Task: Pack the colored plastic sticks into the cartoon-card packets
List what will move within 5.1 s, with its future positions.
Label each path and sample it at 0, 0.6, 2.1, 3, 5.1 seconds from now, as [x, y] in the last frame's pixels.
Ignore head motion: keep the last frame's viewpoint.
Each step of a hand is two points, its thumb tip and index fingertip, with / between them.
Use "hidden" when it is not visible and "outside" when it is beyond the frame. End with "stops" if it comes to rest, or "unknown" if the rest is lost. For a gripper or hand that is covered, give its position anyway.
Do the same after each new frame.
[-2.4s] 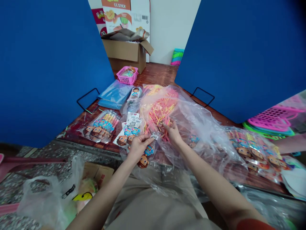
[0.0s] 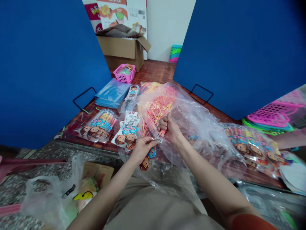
cartoon-card packet: [150, 154] [152, 152] [158, 124] [152, 133] [99, 124]
bunch of pink and yellow sticks: [163, 130] [163, 130] [159, 120] [153, 129] hidden
left hand: [160, 141]/[158, 145] [159, 139]/[157, 142] [149, 114]/[158, 116] [156, 132]/[152, 132] [134, 126]/[129, 124]
right hand: [171, 108]/[167, 121] [173, 110]/[167, 121] [164, 113]/[167, 114] [152, 125]/[155, 113] [151, 117]/[152, 116]

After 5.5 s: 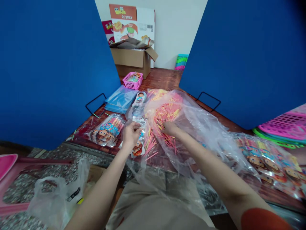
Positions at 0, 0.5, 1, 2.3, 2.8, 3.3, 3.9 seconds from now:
cartoon-card packet: [140, 137] [150, 142] [154, 152] [160, 154] [163, 149] [165, 146] [164, 145]
bunch of pink and yellow sticks: [163, 125] [168, 126] [174, 129] [177, 121] [173, 123] [167, 137] [165, 140]
left hand: [142, 128]/[140, 127] [153, 132]/[149, 138] [158, 140]/[156, 142] [166, 140]/[163, 143] [165, 138]/[164, 136] [166, 136]/[166, 135] [164, 134]/[165, 134]
right hand: [163, 130]/[164, 130] [166, 127]/[171, 133] [171, 127]/[172, 126] [174, 123]/[171, 127] [173, 123]/[168, 124] [182, 119]/[178, 117] [169, 132]/[169, 132]

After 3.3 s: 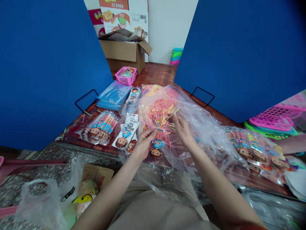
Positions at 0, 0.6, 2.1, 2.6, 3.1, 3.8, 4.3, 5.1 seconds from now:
cartoon-card packet: [158, 142] [157, 142] [132, 135] [101, 127] stops
cartoon-card packet: [127, 132] [127, 132] [127, 132] [127, 132] [127, 133] [136, 128] [139, 135] [140, 140]
bunch of pink and yellow sticks: [160, 134] [159, 136] [134, 129] [105, 122] hidden hidden hidden hidden
left hand: [159, 132]/[159, 132] [157, 130]/[159, 130] [136, 130]/[134, 131] [102, 122]/[94, 122] [120, 127]/[120, 127] [133, 120]/[130, 122] [135, 128]/[132, 128] [144, 133]/[142, 136]
right hand: [175, 115]/[171, 113] [162, 128]/[162, 128] [148, 130]/[149, 120] [135, 126]/[137, 121] [135, 125]/[138, 123] [157, 122]/[156, 123] [160, 125]/[164, 126] [162, 128]/[162, 128]

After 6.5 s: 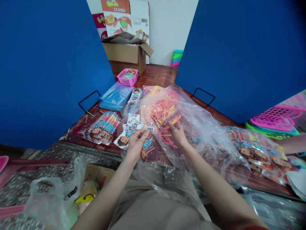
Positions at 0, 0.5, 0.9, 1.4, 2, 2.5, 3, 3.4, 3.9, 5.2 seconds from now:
cartoon-card packet: [147, 142] [149, 147] [154, 149] [156, 149] [155, 149] [156, 147] [155, 142] [147, 139] [145, 141] [155, 146]
bunch of pink and yellow sticks: [174, 121] [175, 120] [177, 118] [173, 119] [172, 120] [165, 125] [157, 136] [149, 135] [147, 136] [157, 140]
left hand: [149, 131]/[147, 134] [152, 134]/[153, 139] [159, 136]/[158, 140] [160, 137]/[160, 141] [159, 136]/[159, 140] [159, 135]/[160, 135] [157, 131]/[157, 131] [149, 131]/[147, 130] [147, 131]/[144, 132] [158, 134]/[157, 134]
right hand: [168, 122]/[168, 123] [172, 117]/[170, 120] [177, 114]/[172, 117] [172, 115]/[168, 119] [171, 118]/[165, 120] [163, 123]/[159, 123] [170, 119]/[164, 119] [169, 140]/[164, 133] [168, 134]/[168, 135] [165, 123]/[166, 120]

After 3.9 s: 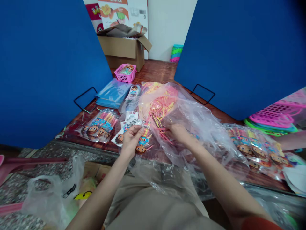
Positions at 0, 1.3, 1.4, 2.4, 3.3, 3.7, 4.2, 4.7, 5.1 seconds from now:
cartoon-card packet: [143, 139] [153, 144] [154, 144] [156, 144] [157, 142] [151, 144] [99, 125] stops
bunch of pink and yellow sticks: [146, 134] [156, 138] [156, 138] [159, 137] [159, 134] [153, 135] [104, 119] hidden hidden
left hand: [146, 129]/[142, 130] [157, 132]/[155, 132] [157, 132]/[156, 132] [158, 131]/[157, 130] [162, 137]/[160, 136] [159, 138]/[154, 139] [102, 119]/[94, 122] [98, 117]/[95, 116] [129, 121]/[127, 116]
right hand: [167, 132]/[167, 133] [164, 120]/[165, 117] [165, 120]/[171, 109] [167, 125]/[161, 124] [162, 126]/[164, 128] [155, 131]/[157, 118] [141, 128]/[140, 127] [135, 122]/[138, 121] [135, 116]/[137, 119]

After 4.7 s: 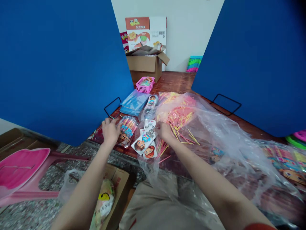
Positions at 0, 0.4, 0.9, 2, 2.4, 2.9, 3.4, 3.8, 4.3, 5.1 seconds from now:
cartoon-card packet: [145, 138] [148, 137] [151, 136] [152, 138] [152, 138] [152, 137] [163, 147] [163, 150] [169, 154] [175, 157]
bunch of pink and yellow sticks: hidden hidden hidden hidden hidden hidden hidden [188, 138] [194, 133] [200, 124]
left hand: [123, 123]/[120, 121] [150, 128]/[148, 123] [153, 125]/[152, 129] [151, 129]/[152, 134] [151, 130]/[152, 133] [151, 127]/[151, 131] [166, 134]/[163, 137] [168, 137]/[165, 141] [174, 140]/[173, 141] [181, 142]/[179, 144]
right hand: [153, 129]/[156, 128] [155, 124]/[156, 126] [159, 127]/[160, 124] [163, 150]/[161, 148] [164, 150]/[162, 148] [187, 133]/[190, 137] unknown

